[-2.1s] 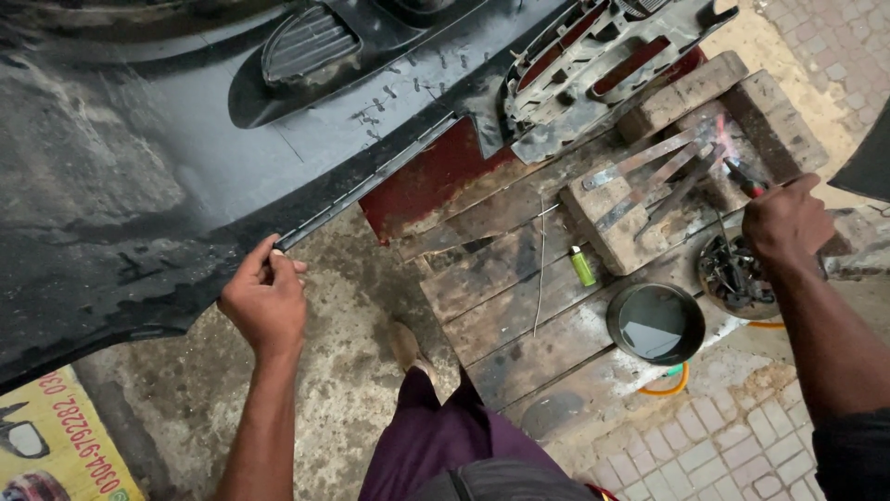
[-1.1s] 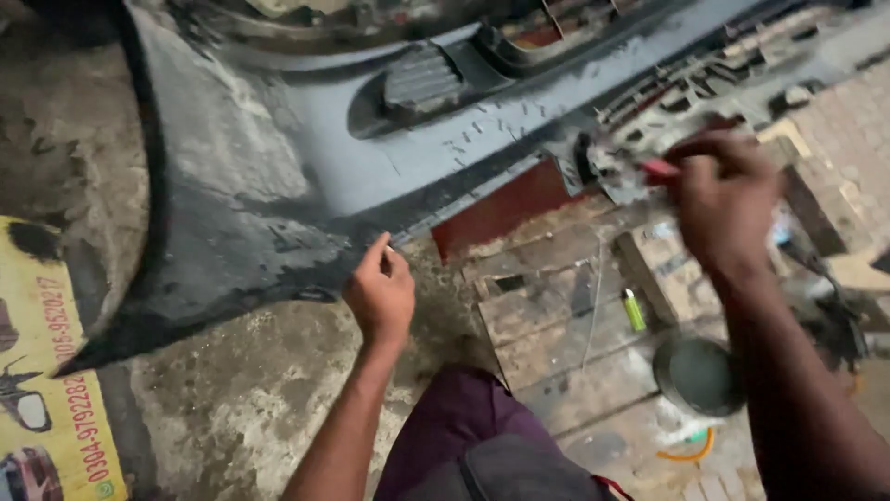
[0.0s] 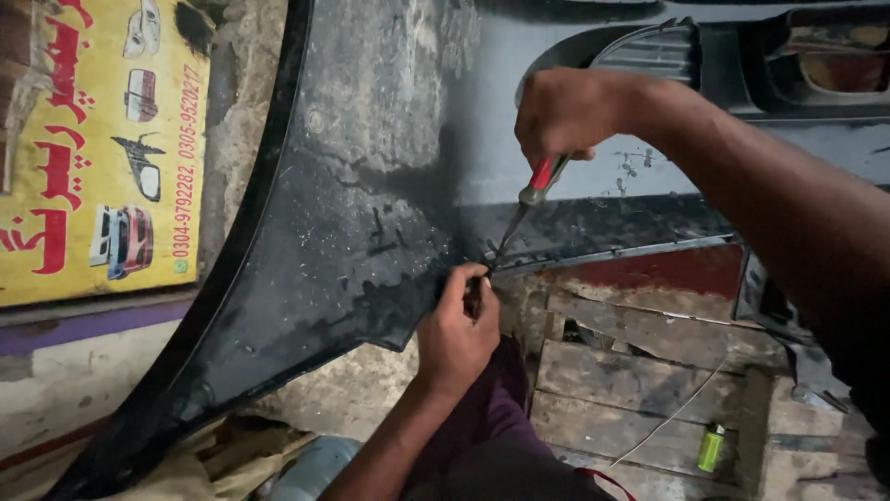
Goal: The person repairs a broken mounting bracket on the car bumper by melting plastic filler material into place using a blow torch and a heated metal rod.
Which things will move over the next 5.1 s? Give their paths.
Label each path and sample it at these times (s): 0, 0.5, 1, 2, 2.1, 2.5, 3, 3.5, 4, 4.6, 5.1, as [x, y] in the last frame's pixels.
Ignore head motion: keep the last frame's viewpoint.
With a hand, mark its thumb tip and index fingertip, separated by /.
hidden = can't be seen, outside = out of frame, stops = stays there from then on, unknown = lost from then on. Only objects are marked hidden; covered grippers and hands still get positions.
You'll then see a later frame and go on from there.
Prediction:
right hand: [572, 145]/[556, 157] [526, 164]/[539, 172] [528, 160]/[535, 167] [531, 161]/[546, 172] [532, 165]/[544, 174] [535, 164]/[550, 173] [522, 172]/[532, 182] [538, 167]/[546, 178] [533, 161]/[545, 172] stops

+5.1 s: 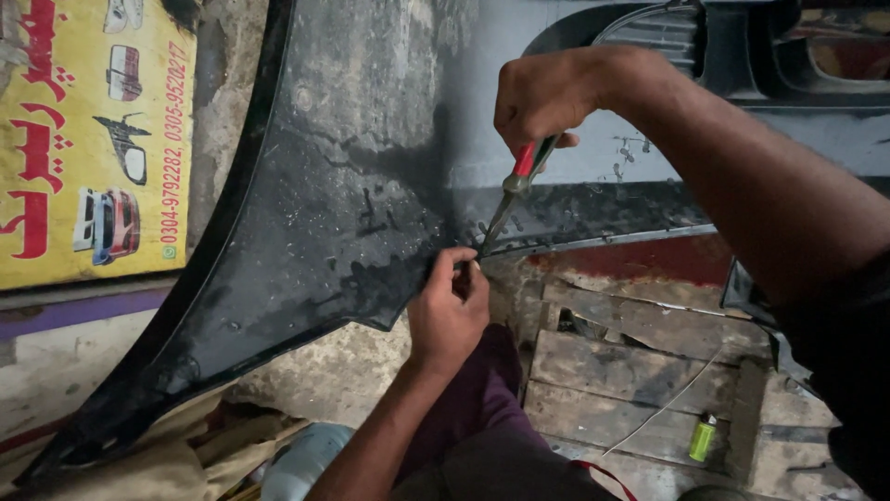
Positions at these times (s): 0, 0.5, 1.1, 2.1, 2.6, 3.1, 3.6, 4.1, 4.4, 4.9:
right hand: [530, 142]/[541, 153] [508, 194]/[540, 177] [561, 141]/[549, 167] [548, 161]/[541, 178] [544, 157]/[529, 173] [544, 157]/[528, 171] [548, 157]/[521, 170] [546, 165]/[525, 175] [545, 168]/[527, 177] [564, 169]/[536, 169]

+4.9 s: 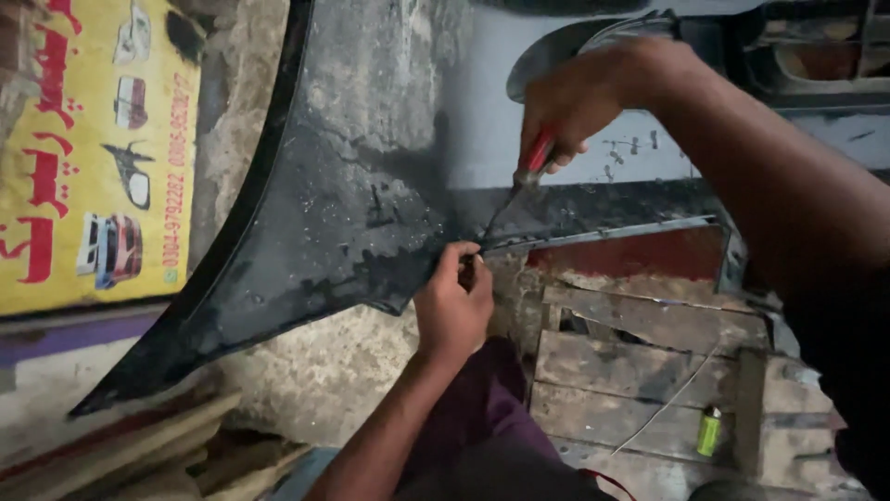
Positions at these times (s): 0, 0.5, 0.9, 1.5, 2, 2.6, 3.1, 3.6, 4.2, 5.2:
red-handled needle-nose pliers: [526, 175] [617, 319] [608, 356] [593, 374] stops
right hand: [555, 165]/[529, 167] [638, 333]/[624, 295] [595, 370]/[613, 345] [672, 422]/[687, 415] [700, 479]/outside [540, 277]/[510, 246] [498, 267]/[482, 237] [511, 272]/[480, 255] [505, 266]/[473, 255] [507, 262]/[477, 247]

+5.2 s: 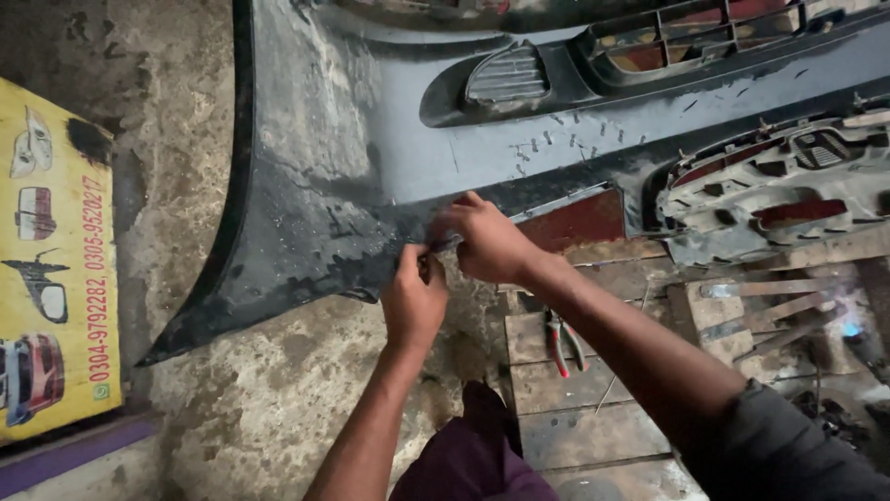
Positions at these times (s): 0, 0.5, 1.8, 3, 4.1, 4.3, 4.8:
right hand: [461, 247]/[432, 240] [455, 252]/[424, 239] [460, 261]/[441, 244] [458, 261]/[438, 237] [470, 270]/[445, 235] [465, 277]/[444, 243] [473, 273]/[452, 241]

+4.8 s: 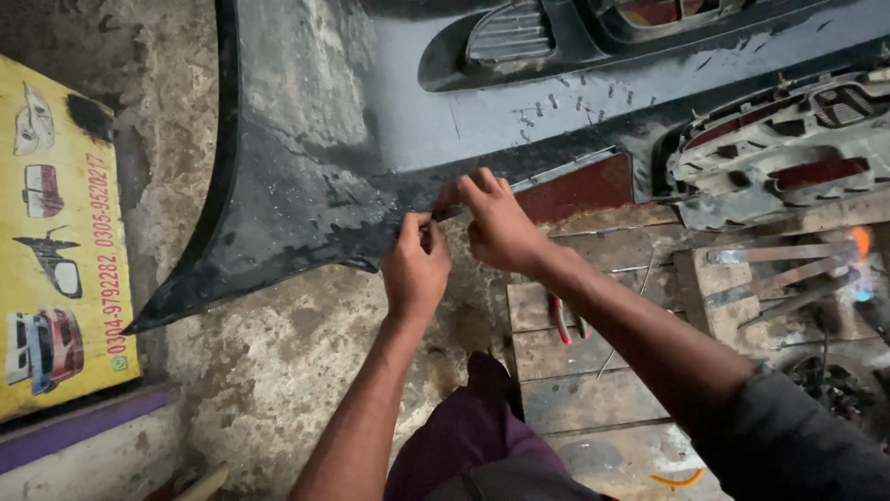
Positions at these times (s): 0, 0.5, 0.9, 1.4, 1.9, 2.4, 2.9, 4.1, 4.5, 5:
left hand: [431, 227]/[433, 221] [430, 227]/[432, 224] [433, 227]/[433, 225] [429, 225]/[430, 223] [430, 228]/[430, 227] [428, 221]/[431, 219] [432, 226]/[434, 219] [432, 229]/[429, 210] [452, 252]/[443, 221] [537, 286]/[534, 275]
right hand: [473, 238]/[451, 205] [471, 233]/[447, 204] [464, 244]/[444, 213] [467, 246]/[441, 209] [464, 233]/[450, 216] [453, 240]/[446, 198] [501, 298]/[504, 237] [594, 363]/[607, 372] [597, 364]/[601, 375] [596, 358]/[601, 358]

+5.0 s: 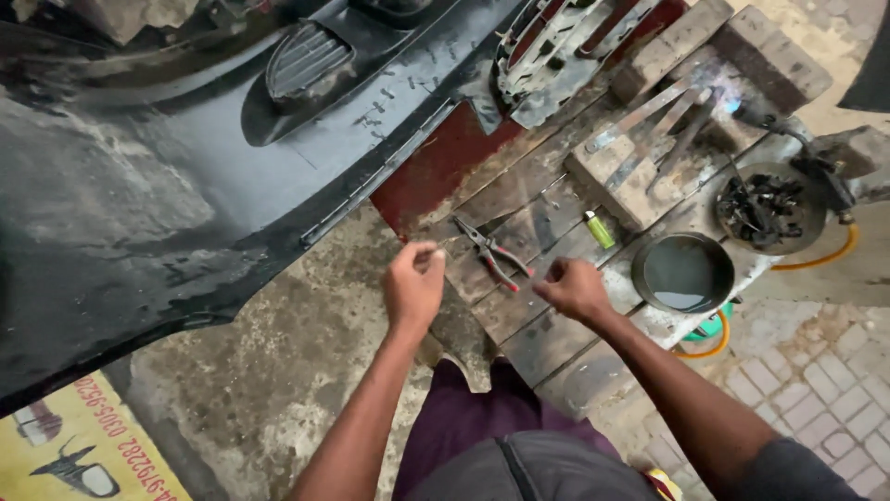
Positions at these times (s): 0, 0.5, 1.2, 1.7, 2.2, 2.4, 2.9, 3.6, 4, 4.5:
red-handled needle-nose pliers: [488, 249] [488, 249] [533, 228] [548, 242] [548, 243] [545, 242] [536, 248] [553, 224] [546, 229] [541, 230]
long thin metal wire: [542, 230] [431, 255] [446, 214] [487, 203] [484, 211] [484, 208] [483, 198] [489, 189] [490, 196] [495, 201]
left hand: [438, 256]/[433, 248] [430, 207]/[440, 203] [450, 219]/[455, 208] [485, 214]/[493, 207] [481, 219]/[488, 213] [481, 217]/[489, 211] [486, 197]/[492, 199] [485, 190]/[492, 194] [487, 198]/[497, 201] [495, 209]/[501, 203]
right hand: [536, 287]/[546, 284] [478, 292]/[486, 280] [519, 260]/[522, 247] [539, 265]/[538, 223] [540, 268]/[542, 226] [539, 267]/[540, 225] [550, 254]/[515, 281] [550, 254]/[551, 202] [527, 249]/[533, 204] [523, 257]/[529, 218]

